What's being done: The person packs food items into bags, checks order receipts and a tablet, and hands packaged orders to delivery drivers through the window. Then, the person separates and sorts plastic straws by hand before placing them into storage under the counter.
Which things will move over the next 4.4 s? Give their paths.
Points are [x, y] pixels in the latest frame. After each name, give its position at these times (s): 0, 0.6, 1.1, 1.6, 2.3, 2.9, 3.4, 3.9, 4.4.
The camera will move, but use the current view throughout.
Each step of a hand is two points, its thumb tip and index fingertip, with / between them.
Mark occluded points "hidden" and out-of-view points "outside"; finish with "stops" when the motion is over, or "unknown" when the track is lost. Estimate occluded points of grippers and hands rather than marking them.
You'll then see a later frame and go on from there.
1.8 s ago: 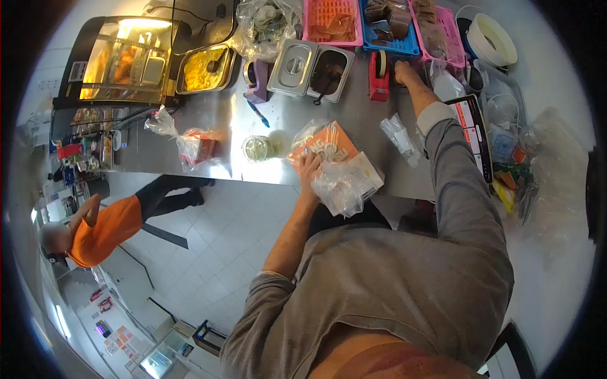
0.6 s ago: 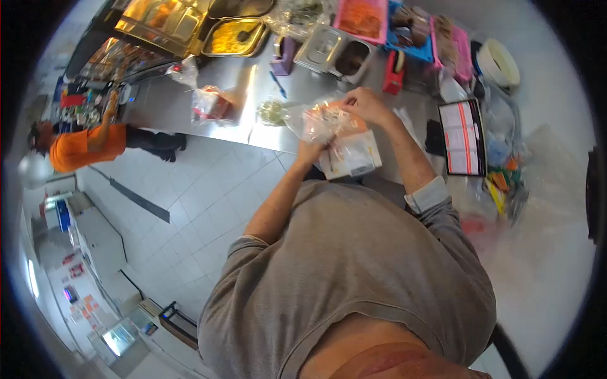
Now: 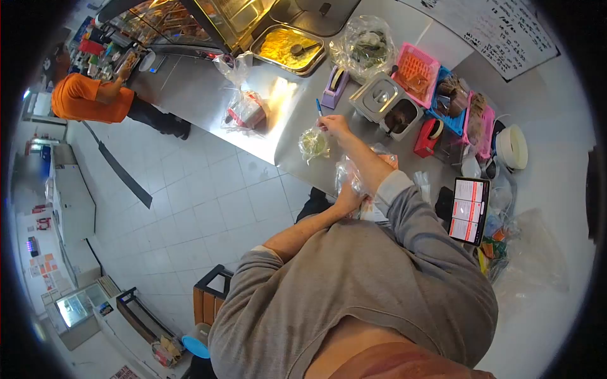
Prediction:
bagged cup of green drink: [314, 143] [310, 144] [315, 145] [416, 181] [408, 176] stops
left hand: [369, 191]/[368, 175] [367, 196]/[367, 186] [367, 190]/[370, 188] [375, 183]/[375, 182] [377, 184]/[378, 184] [374, 181]/[375, 186] stops
right hand: [316, 119]/[318, 124] [312, 150]/[308, 144] [321, 132]/[325, 122] [427, 178]/[431, 173] [389, 187]/[393, 186] [382, 189]/[383, 188] stops

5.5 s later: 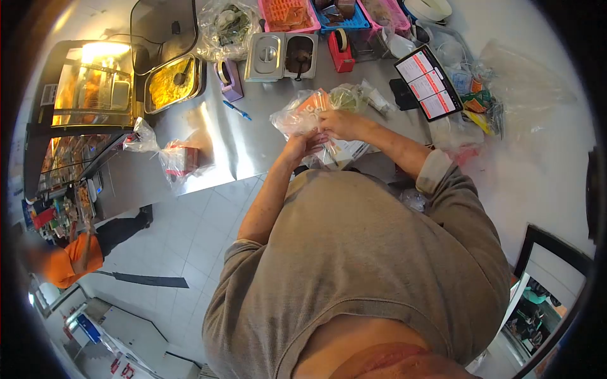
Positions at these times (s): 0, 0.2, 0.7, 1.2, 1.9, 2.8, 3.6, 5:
left hand: [314, 128]/[322, 132] [314, 128]/[323, 132] [316, 133]/[322, 132] [330, 121]/[327, 114] [320, 144]/[290, 111] [501, 270]/[509, 259] [492, 324]/[498, 321] [494, 317]/[500, 314]
right hand: [326, 133]/[325, 131] [328, 138]/[326, 132] [334, 117]/[334, 114] [336, 117]/[335, 111] [405, 135]/[408, 133] [490, 332]/[489, 330] [521, 332]/[520, 329] [531, 308]/[529, 310]

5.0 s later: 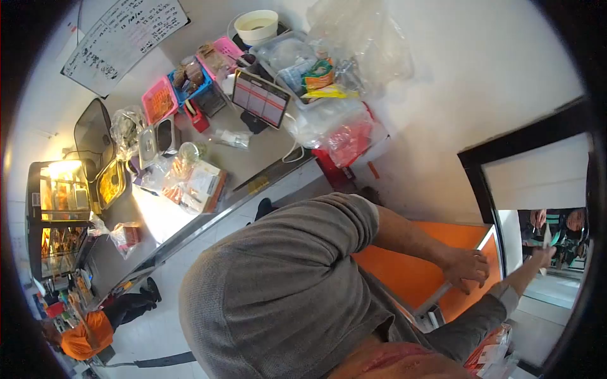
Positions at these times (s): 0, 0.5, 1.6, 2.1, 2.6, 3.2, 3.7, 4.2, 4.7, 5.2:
white printed order receipt: [547, 237] [279, 218] [203, 189] [202, 191] [199, 191] [197, 189] [179, 169] [168, 180] [167, 163] [169, 159]
left hand: [463, 297]/[475, 286] [269, 222]/[283, 205] [195, 202]/[199, 198] [194, 203]/[198, 198] [192, 202]/[196, 197] [191, 201]/[195, 194] [180, 190]/[182, 181] [169, 190]/[172, 186] [168, 172]/[169, 165] [173, 165]/[176, 159]
right hand: [547, 242]/[547, 245] [290, 185]/[295, 181] [243, 111]/[240, 98] [240, 109]/[236, 98] [240, 110]/[235, 98] [244, 111]/[239, 99] [165, 169]/[170, 157] [195, 116]/[198, 120] [205, 125]/[207, 125] [169, 130]/[169, 125]

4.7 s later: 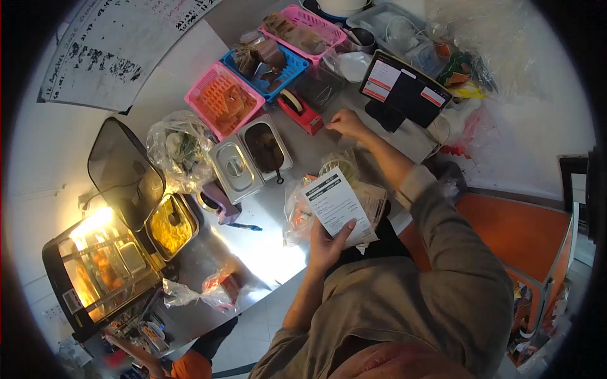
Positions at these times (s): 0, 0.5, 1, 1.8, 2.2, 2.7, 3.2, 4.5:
white printed order receipt: [338, 206] [351, 201] [278, 227] [305, 185] [293, 220] [305, 217] [341, 183] [474, 322]
left hand: [351, 221]/[341, 207] [356, 209]/[350, 196] [272, 235]/[277, 218] [298, 193]/[306, 178] [290, 229]/[297, 212] [304, 226]/[311, 213] [334, 184]/[348, 172] [467, 303]/[483, 293]
right hand: [329, 127]/[331, 125] [340, 153]/[332, 143] [312, 120]/[310, 120] [347, 135]/[350, 137] [336, 140]/[342, 140] [327, 131]/[339, 128] [416, 166]/[424, 169] [463, 343]/[465, 349]

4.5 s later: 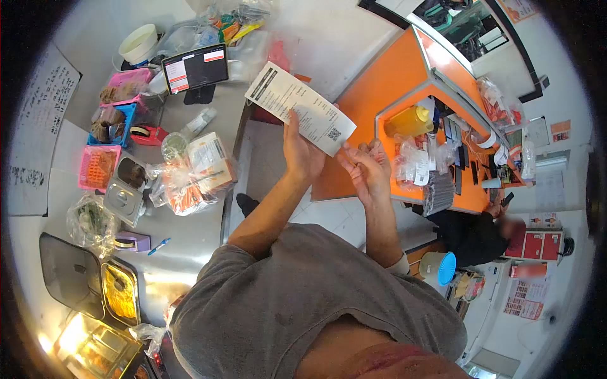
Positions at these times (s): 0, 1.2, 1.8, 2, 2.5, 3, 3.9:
clear bag of orange food boxes: [197, 174] [200, 173] [197, 169] [193, 171] [234, 92] [450, 31] hidden
bagged cup of green drink: [175, 146] [175, 146] [175, 146] [175, 146] [228, 40] hidden hidden
white printed order receipt: [300, 108] [211, 156] [211, 156] [211, 156] hidden hidden hidden
left hand: [289, 111]/[307, 98] [200, 137]/[198, 135] [189, 111]/[187, 108] [142, 95]/[139, 93] [137, 132]/[140, 132] [261, 80]/[259, 81] [196, 172]/[187, 176]
right hand: [357, 151]/[372, 154] [222, 192]/[230, 192] [237, 157]/[244, 148] [173, 172]/[170, 153] [261, 25]/[261, 27] outside [279, 20]/[271, 8]

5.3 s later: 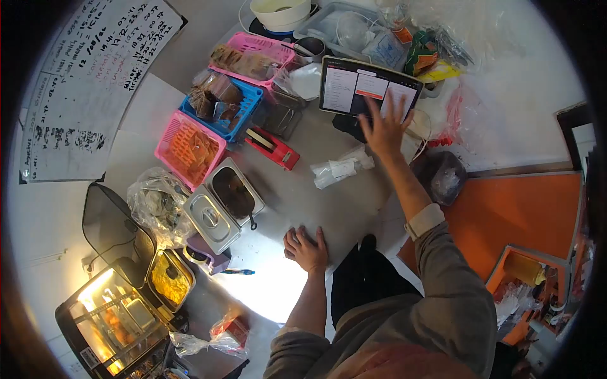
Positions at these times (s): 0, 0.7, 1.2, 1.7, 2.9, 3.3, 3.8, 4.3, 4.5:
left hand: [319, 230]/[301, 228] [318, 230]/[301, 228] [318, 231]/[301, 228] [319, 230]/[300, 228] [320, 230]/[300, 228] [319, 230]/[301, 228] [319, 231]/[301, 228] [309, 266]/[294, 261] [241, 338]/[228, 347]
right hand: [362, 118]/[369, 100] [347, 122]/[346, 104] [363, 118]/[368, 101] [368, 125]/[373, 117] [346, 133]/[347, 110] [350, 131]/[353, 113] [366, 137]/[368, 126] [313, 284]/[314, 279] [273, 316]/[269, 309]

